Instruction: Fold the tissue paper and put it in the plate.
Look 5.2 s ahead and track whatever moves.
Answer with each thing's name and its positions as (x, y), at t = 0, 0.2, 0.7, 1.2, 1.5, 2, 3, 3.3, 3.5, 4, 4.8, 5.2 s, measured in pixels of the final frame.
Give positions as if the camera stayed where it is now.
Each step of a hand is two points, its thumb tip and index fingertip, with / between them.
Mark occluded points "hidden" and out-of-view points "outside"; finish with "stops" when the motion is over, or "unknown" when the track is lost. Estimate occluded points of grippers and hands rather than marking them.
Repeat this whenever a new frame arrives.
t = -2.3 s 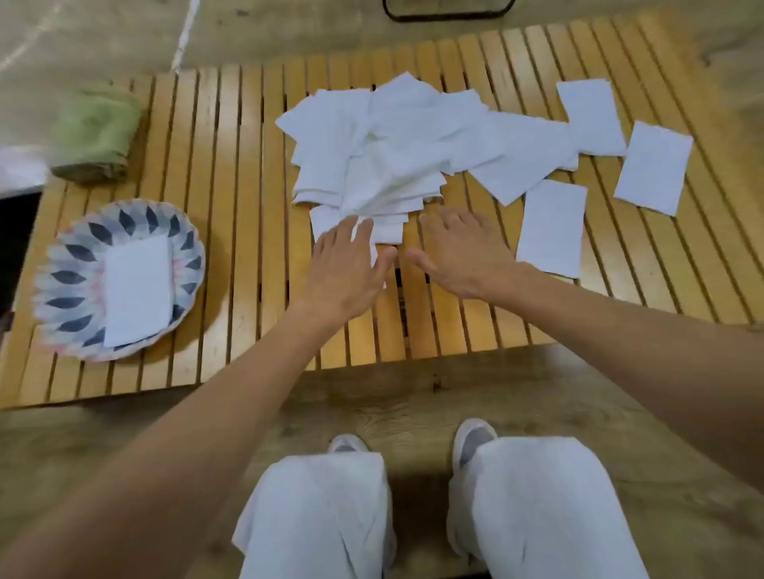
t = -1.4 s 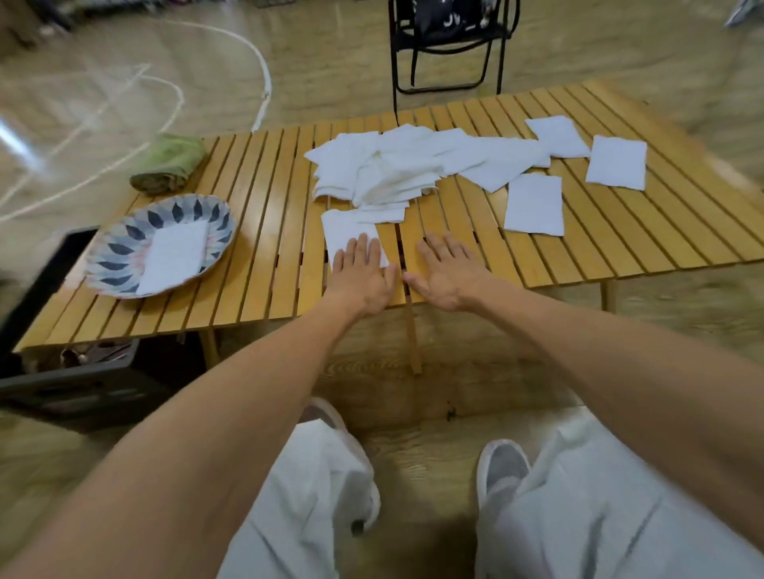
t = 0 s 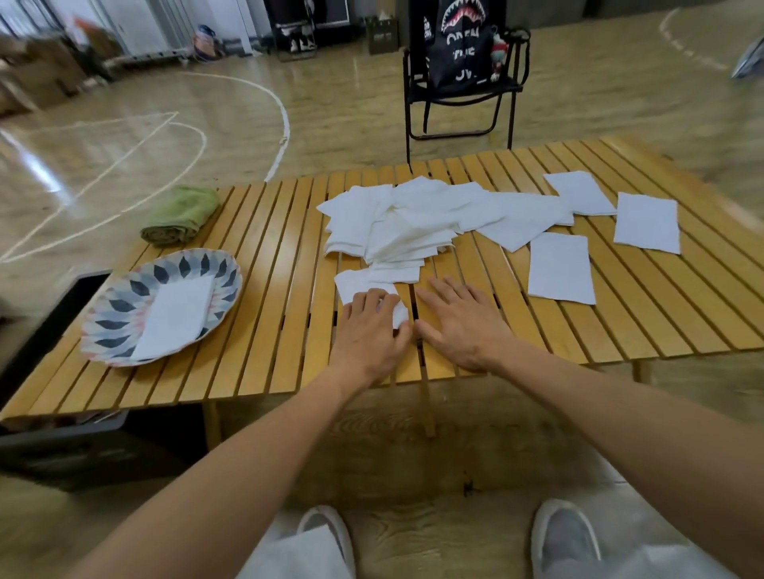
white folded tissue: (365, 290) (367, 289) (387, 305) (428, 353) (410, 343) (413, 302) (431, 317) (433, 315) (433, 315) (433, 315) (433, 315) hidden
white folded tissue: (561, 267) (561, 267) (561, 267) (561, 267) (561, 267) (561, 267) (561, 267) (561, 267) (560, 257) (473, 259) (431, 294) (433, 311)
left hand: (408, 318)/(396, 300) (405, 321)/(394, 300) (415, 337)/(406, 334) (376, 353)/(396, 348) (387, 326)/(378, 326) (388, 297)/(392, 284) (393, 356)/(407, 337) (402, 357)/(410, 343) (407, 337)/(409, 334) (397, 274)/(386, 253) (387, 276)/(382, 256) (393, 297)/(390, 265)
right hand: (416, 317)/(418, 283) (417, 320)/(419, 286) (436, 312)/(436, 293) (488, 352)/(469, 332) (433, 308)/(416, 296) (435, 292)/(427, 283) (476, 346)/(455, 324) (523, 309)/(513, 292) (536, 291)/(547, 275) (474, 222)/(475, 233) (463, 273)/(462, 268) (465, 293)/(469, 280)

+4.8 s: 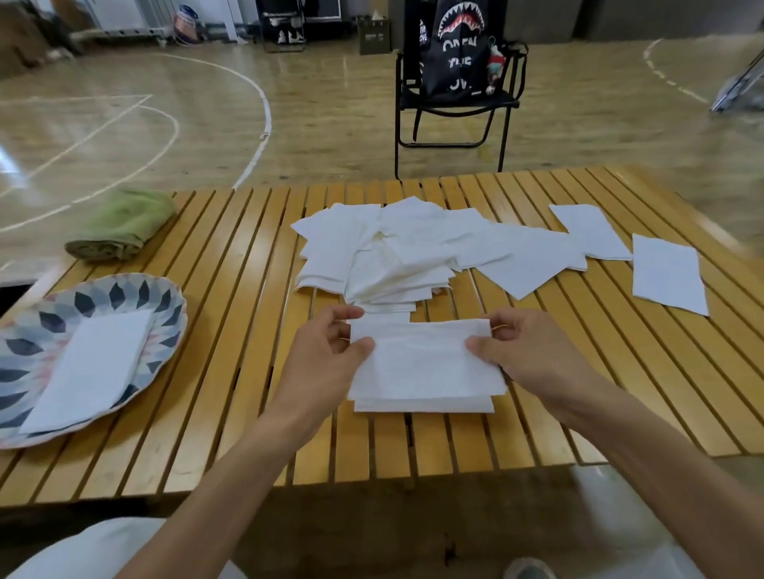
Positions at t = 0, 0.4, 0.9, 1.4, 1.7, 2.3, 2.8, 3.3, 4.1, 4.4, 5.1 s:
white folded tissue: (425, 361) (425, 376) (423, 383) (402, 402) (402, 402) (402, 402) (402, 402) (402, 402) (402, 402) (402, 402) hidden
white folded tissue: hidden (391, 270) (391, 270) (391, 270) (391, 270) (385, 271) (399, 243) (439, 237) (391, 297) (397, 357) (400, 402)
left hand: (371, 336)/(365, 309) (377, 356)/(375, 314) (395, 380)/(402, 344) (384, 378)/(392, 358) (376, 375)/(383, 357) (373, 366)/(379, 346) (367, 352)/(373, 333) (368, 316)/(358, 292) (357, 308)/(358, 310) (358, 323)/(365, 323) (358, 378)/(337, 373)
right hand: (467, 336)/(465, 330) (465, 354)/(470, 337) (443, 359)/(440, 342) (413, 328)/(406, 312) (406, 313)/(399, 310) (405, 244)/(417, 246) (433, 205)/(433, 211) (472, 200)/(459, 208) (435, 297)/(427, 288) (426, 314)/(428, 329) (430, 356)/(435, 348)

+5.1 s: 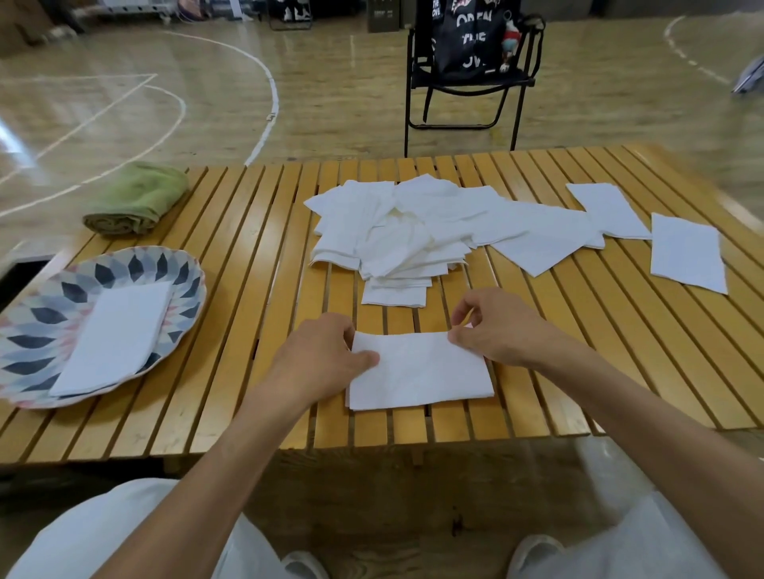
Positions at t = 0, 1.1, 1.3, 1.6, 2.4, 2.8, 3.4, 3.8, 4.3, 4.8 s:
white folded tissue: (419, 370) (439, 374) (439, 374) (439, 374) (439, 374) (439, 374) hidden hidden hidden hidden
white folded tissue: (688, 252) (688, 252) (688, 252) (692, 250) (433, 310) (435, 320) (433, 371) (434, 370) (437, 370) (425, 371)
left hand: (375, 350)/(355, 344) (440, 406)/(429, 323) (447, 406)/(434, 325) (463, 420)/(440, 333) (385, 291)/(393, 290) (383, 296)/(388, 287) (378, 331)/(362, 364) (378, 337)/(362, 356) (408, 364)/(411, 339) (392, 340)/(395, 326)
right hand: (447, 329)/(452, 321) (474, 279)/(474, 271) (613, 245)/(612, 238) (662, 274)/(677, 270) (472, 287)/(448, 271) (469, 300)/(462, 297) (474, 343)/(479, 342) (474, 346)/(483, 334) (452, 354)/(448, 335) (407, 228)/(405, 228)

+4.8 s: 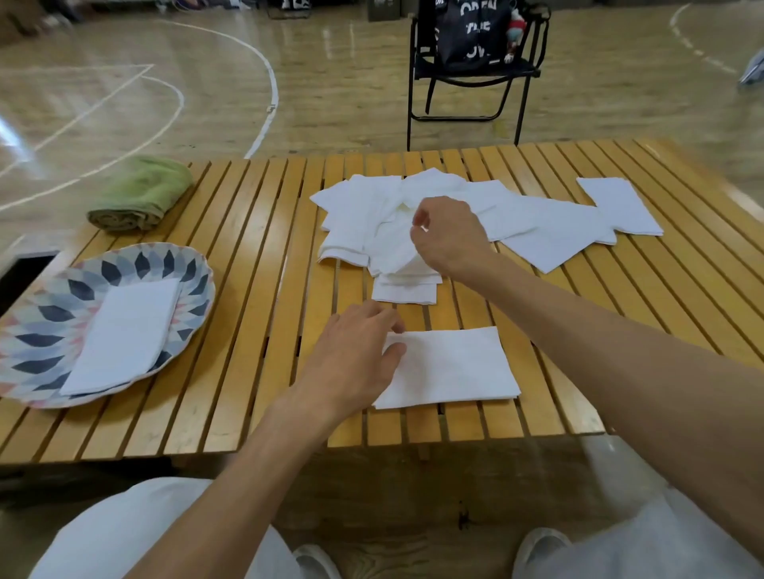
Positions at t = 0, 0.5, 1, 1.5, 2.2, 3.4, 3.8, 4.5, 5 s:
white folded tissue: (353, 220) (347, 221) (364, 218) (435, 214) (441, 335) (437, 356) (417, 299) (426, 299) (420, 295)
left hand: (405, 338)/(406, 324) (389, 324)/(388, 309) (383, 316)/(382, 302) (372, 272)/(338, 251) (389, 299)/(380, 328) (430, 346)/(431, 342) (413, 290)/(405, 258) (417, 294)/(405, 252) (420, 308)/(399, 260)
right hand: (418, 225)/(415, 224) (327, 248)/(333, 223) (368, 169)/(365, 190) (482, 195)/(474, 192) (476, 301)/(485, 315) (448, 329)/(437, 304) (435, 285)/(430, 263) (429, 294)/(414, 268) (426, 304)/(409, 277)

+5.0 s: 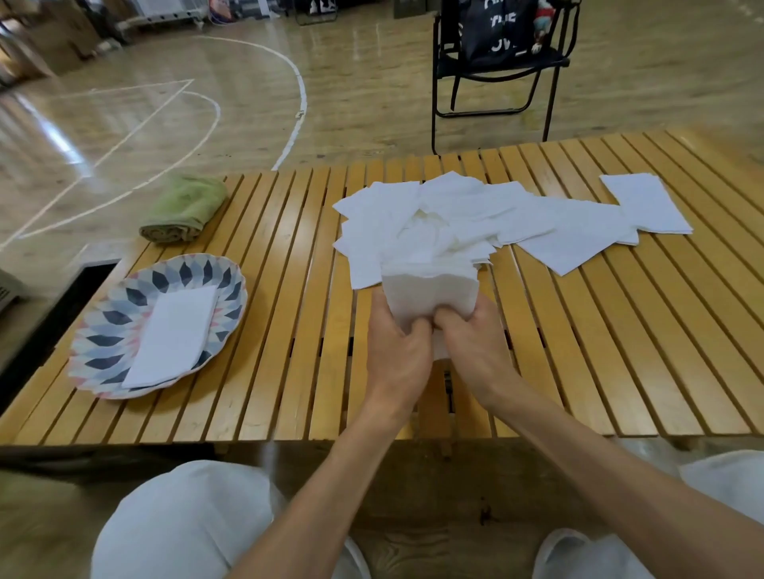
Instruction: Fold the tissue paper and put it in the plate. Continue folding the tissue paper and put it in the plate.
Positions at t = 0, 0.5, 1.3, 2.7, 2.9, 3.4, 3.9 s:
white folded tissue: (430, 301) (258, 279) (164, 329) (166, 322) stops
white creased tissue: hidden (422, 289) (422, 289) (422, 289) (422, 289) (427, 281) (444, 308)
left hand: (430, 313)/(409, 268) (232, 277)/(229, 256) (142, 315)/(135, 304) (173, 315)/(160, 283) (218, 292)/(206, 255) (417, 276)/(411, 265) (444, 365)/(453, 359)
right hand: (435, 309)/(419, 284) (280, 271)/(275, 270) (183, 318)/(195, 297) (176, 319)/(193, 282) (215, 288)/(233, 285) (449, 294)/(447, 286) (452, 298)/(457, 287)

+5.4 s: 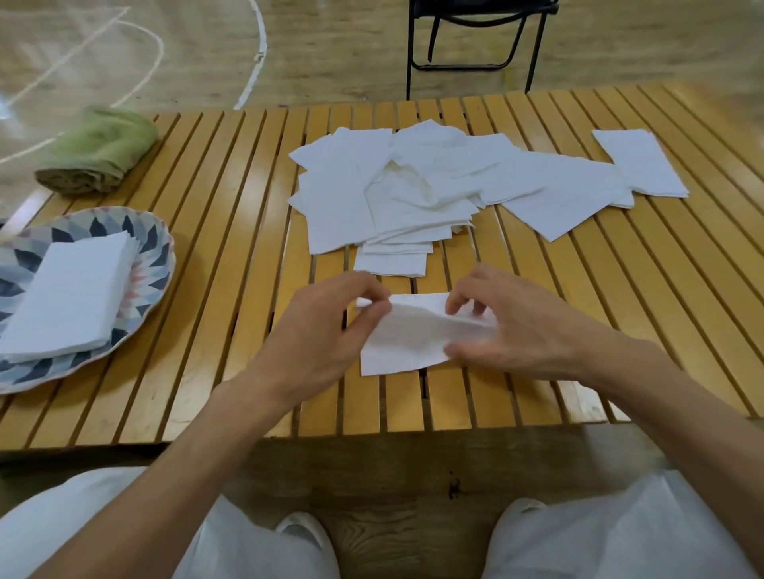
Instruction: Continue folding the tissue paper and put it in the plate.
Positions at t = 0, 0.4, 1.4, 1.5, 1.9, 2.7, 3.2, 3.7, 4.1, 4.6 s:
white creased tissue: (415, 332) (433, 278) (430, 292) (430, 277) (423, 267) (431, 348) (435, 351) (407, 321) (413, 330) (409, 330)
left hand: (385, 305)/(390, 303) (388, 279)/(366, 243) (363, 254)/(373, 250) (356, 246)/(367, 234) (321, 237)/(367, 252) (400, 305)/(412, 299) (408, 283)/(410, 293) (343, 276)/(353, 283) (394, 319)/(402, 283) (398, 294)/(397, 256)
right hand: (443, 344)/(445, 315) (486, 242)/(460, 229) (473, 257)/(457, 246) (484, 244)/(463, 226) (518, 235)/(489, 239) (422, 297)/(411, 298) (419, 297)/(422, 309) (470, 272)/(469, 282) (429, 312)/(418, 275) (426, 324)/(422, 273)

